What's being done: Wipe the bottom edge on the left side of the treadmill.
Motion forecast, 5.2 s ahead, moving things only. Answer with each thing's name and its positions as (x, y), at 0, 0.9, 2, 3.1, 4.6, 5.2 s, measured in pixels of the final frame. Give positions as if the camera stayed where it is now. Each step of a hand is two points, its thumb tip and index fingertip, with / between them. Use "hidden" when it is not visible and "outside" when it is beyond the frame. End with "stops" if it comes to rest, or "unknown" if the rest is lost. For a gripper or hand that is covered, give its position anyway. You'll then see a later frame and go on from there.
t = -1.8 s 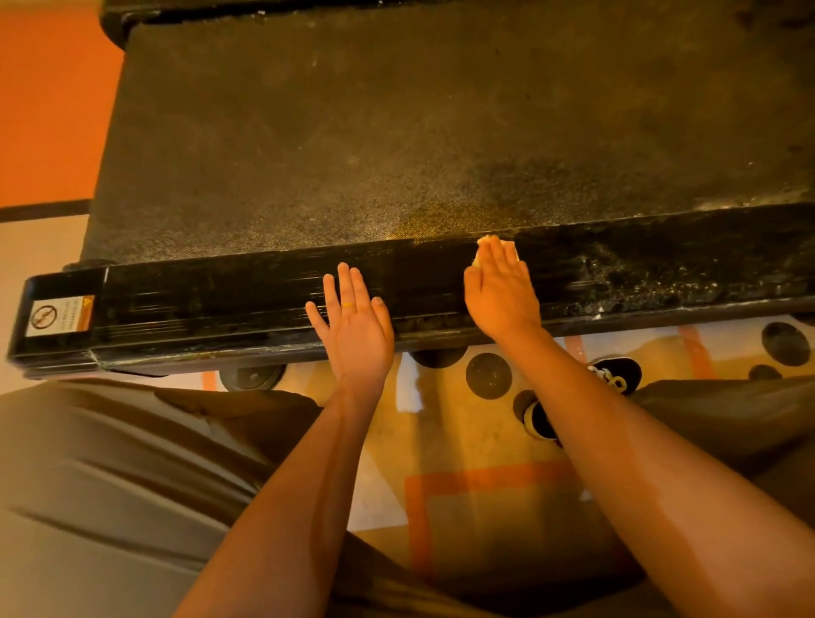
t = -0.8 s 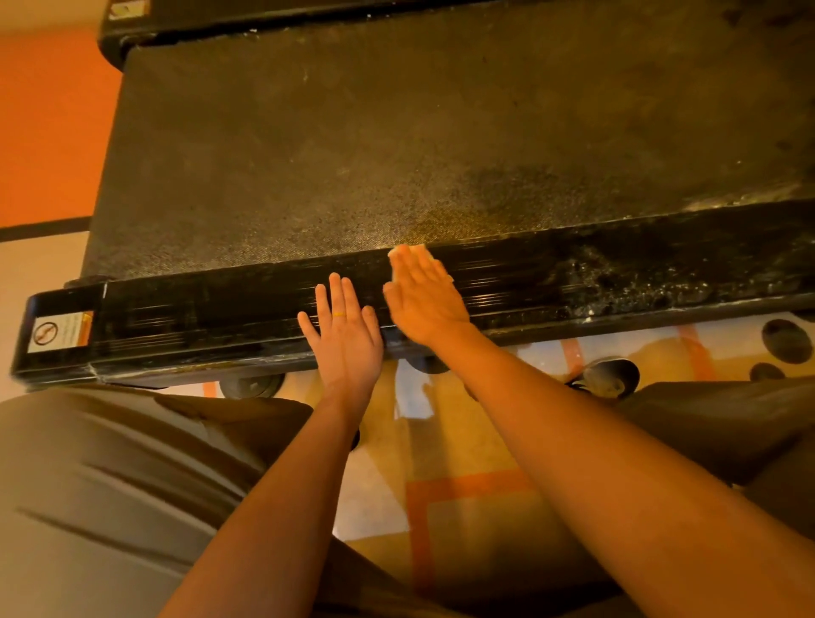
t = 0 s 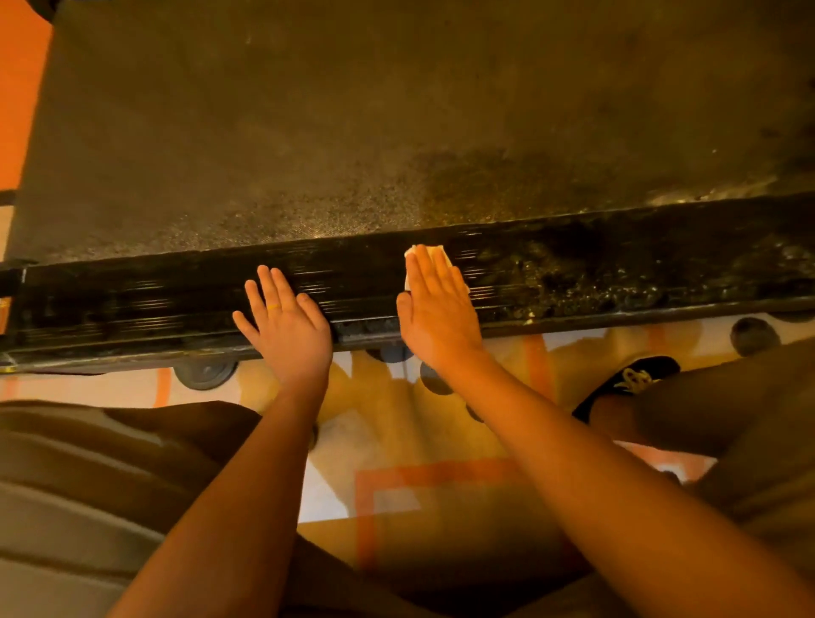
folded white wipe: (430, 265) (460, 290) (504, 304) (642, 284) (591, 283) (615, 280)
left hand: (297, 295)/(271, 274) (382, 294)/(353, 267) (435, 292)/(412, 261) stops
right hand: (406, 290)/(418, 248) (454, 321)/(448, 266) (519, 330)/(499, 281) (663, 321)/(639, 265) (553, 300)/(584, 266) (579, 299)/(610, 265)

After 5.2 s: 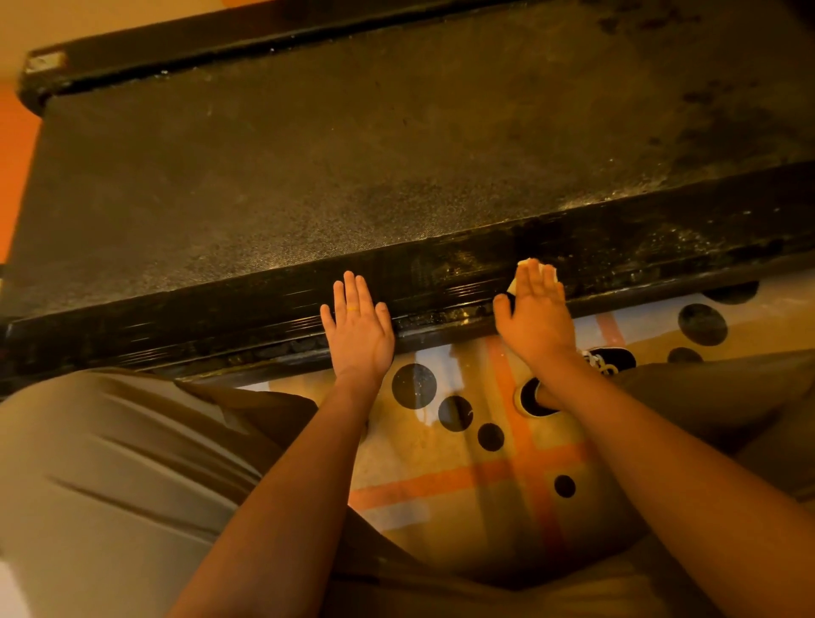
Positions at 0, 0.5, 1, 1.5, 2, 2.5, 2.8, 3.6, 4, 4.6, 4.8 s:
folded white wipe: (532, 275) (444, 285) (477, 275) (513, 268) (470, 285) (472, 268) (482, 263) (470, 278) (478, 252) (542, 253) (453, 267)
right hand: (503, 295)/(528, 263) (432, 304)/(437, 271) (467, 292)/(472, 261) (500, 284)/(508, 254) (452, 306)/(459, 273) (453, 288)/(462, 258) (471, 284)/(474, 250) (454, 300)/(460, 268) (466, 268)/(471, 240) (520, 268)/(535, 243) (435, 287)/(442, 256)

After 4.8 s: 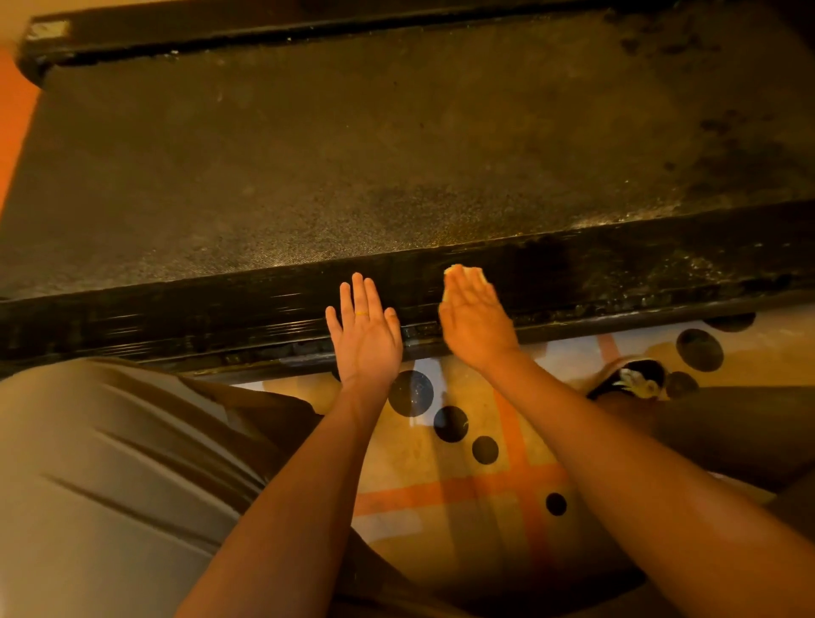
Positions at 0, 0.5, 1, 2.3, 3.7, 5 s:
folded white wipe: (465, 279) (534, 249) (533, 251) (620, 299) (697, 285) (660, 277)
left hand: (386, 310)/(364, 280) (441, 295)/(418, 268) (479, 288)/(450, 266) (525, 297)/(498, 272) stops
right hand: (446, 298)/(454, 266) (520, 268)/(525, 237) (521, 274)/(523, 240) (635, 324)/(615, 274) (683, 315)/(691, 266) (651, 292)/(645, 261)

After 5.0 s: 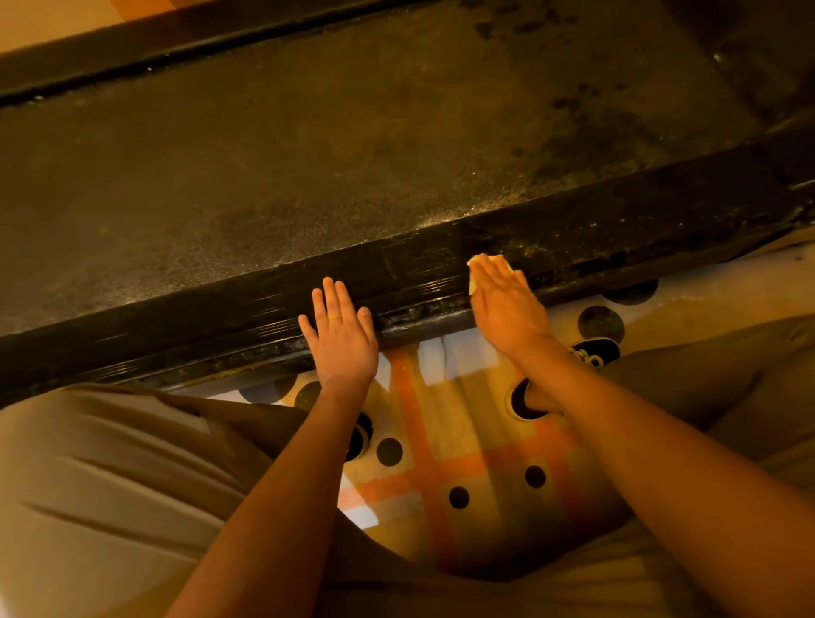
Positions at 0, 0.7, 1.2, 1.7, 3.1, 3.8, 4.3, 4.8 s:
folded white wipe: (489, 271) (543, 260) (435, 276) (468, 271) (472, 252) (419, 264) (450, 252) (419, 264)
right hand: (479, 288)/(477, 256) (523, 275)/(531, 250) (431, 296)/(421, 259) (453, 287)/(451, 257) (462, 268)/(461, 239) (408, 277)/(403, 251) (443, 266)/(443, 238) (403, 282)/(401, 253)

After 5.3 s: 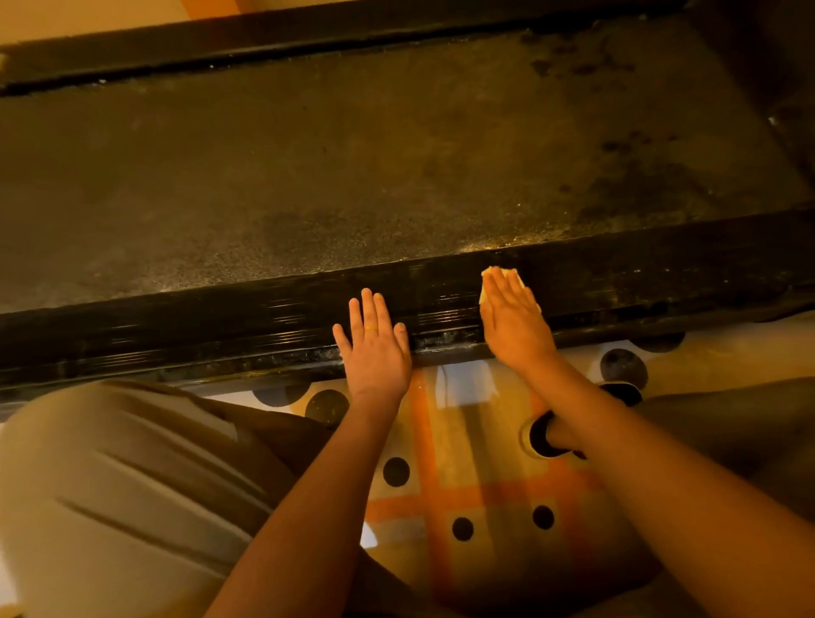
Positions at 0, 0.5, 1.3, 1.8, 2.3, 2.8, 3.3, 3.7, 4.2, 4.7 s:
folded white wipe: (503, 284) (512, 281) (562, 297) (565, 303) (628, 306) (655, 300) (681, 296) (751, 288) (577, 300) (617, 300)
left hand: (396, 323)/(373, 295) (440, 302)/(421, 274) (508, 308)/(488, 281) (518, 318)/(499, 288) (527, 315)/(503, 287) stops
right hand: (488, 300)/(493, 270) (496, 299)/(501, 269) (556, 321)/(551, 280) (585, 322)/(554, 279) (635, 332)/(615, 286) (660, 327)/(646, 278) (691, 328)/(676, 277) (763, 314)/(746, 282) (586, 332)/(571, 281) (595, 323)/(609, 282)

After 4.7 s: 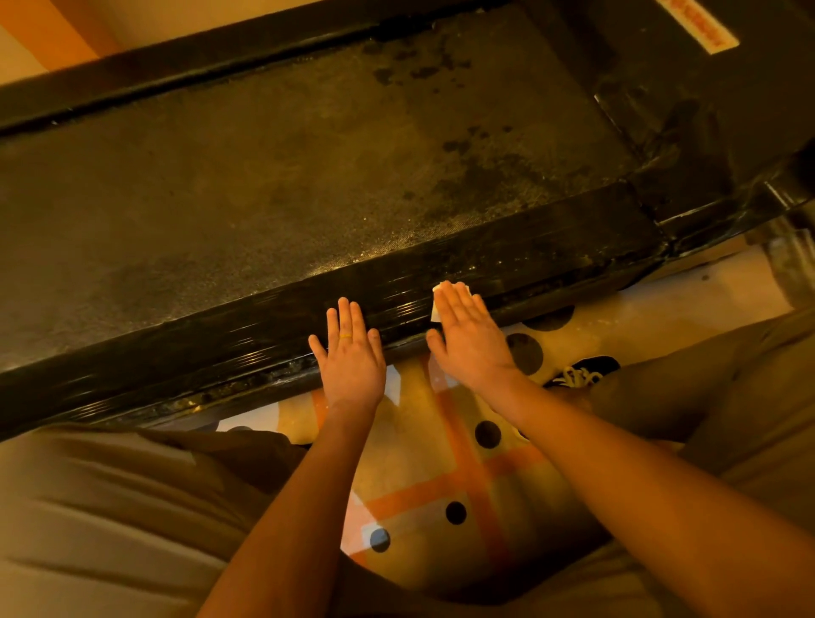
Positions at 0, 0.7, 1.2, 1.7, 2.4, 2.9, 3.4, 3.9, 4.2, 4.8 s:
folded white wipe: (450, 301) (454, 303) (474, 276) (546, 255) (473, 263) (521, 245) (413, 269) (484, 253) (533, 238) (431, 246)
left hand: (368, 330)/(349, 303) (368, 330)/(349, 303) (368, 330)/(348, 302) (368, 330)/(348, 302) (370, 330)/(349, 303) (370, 329)/(348, 303) (372, 329)/(349, 303) (371, 329)/(349, 303) (371, 329)/(348, 303) (380, 318)/(355, 295)
right hand: (432, 327)/(442, 284) (430, 330)/(442, 291) (453, 299)/(463, 268) (536, 276)/(545, 248) (464, 284)/(467, 254) (512, 266)/(517, 237) (395, 298)/(404, 262) (465, 275)/(479, 243) (512, 257)/(528, 231) (418, 275)/(423, 240)

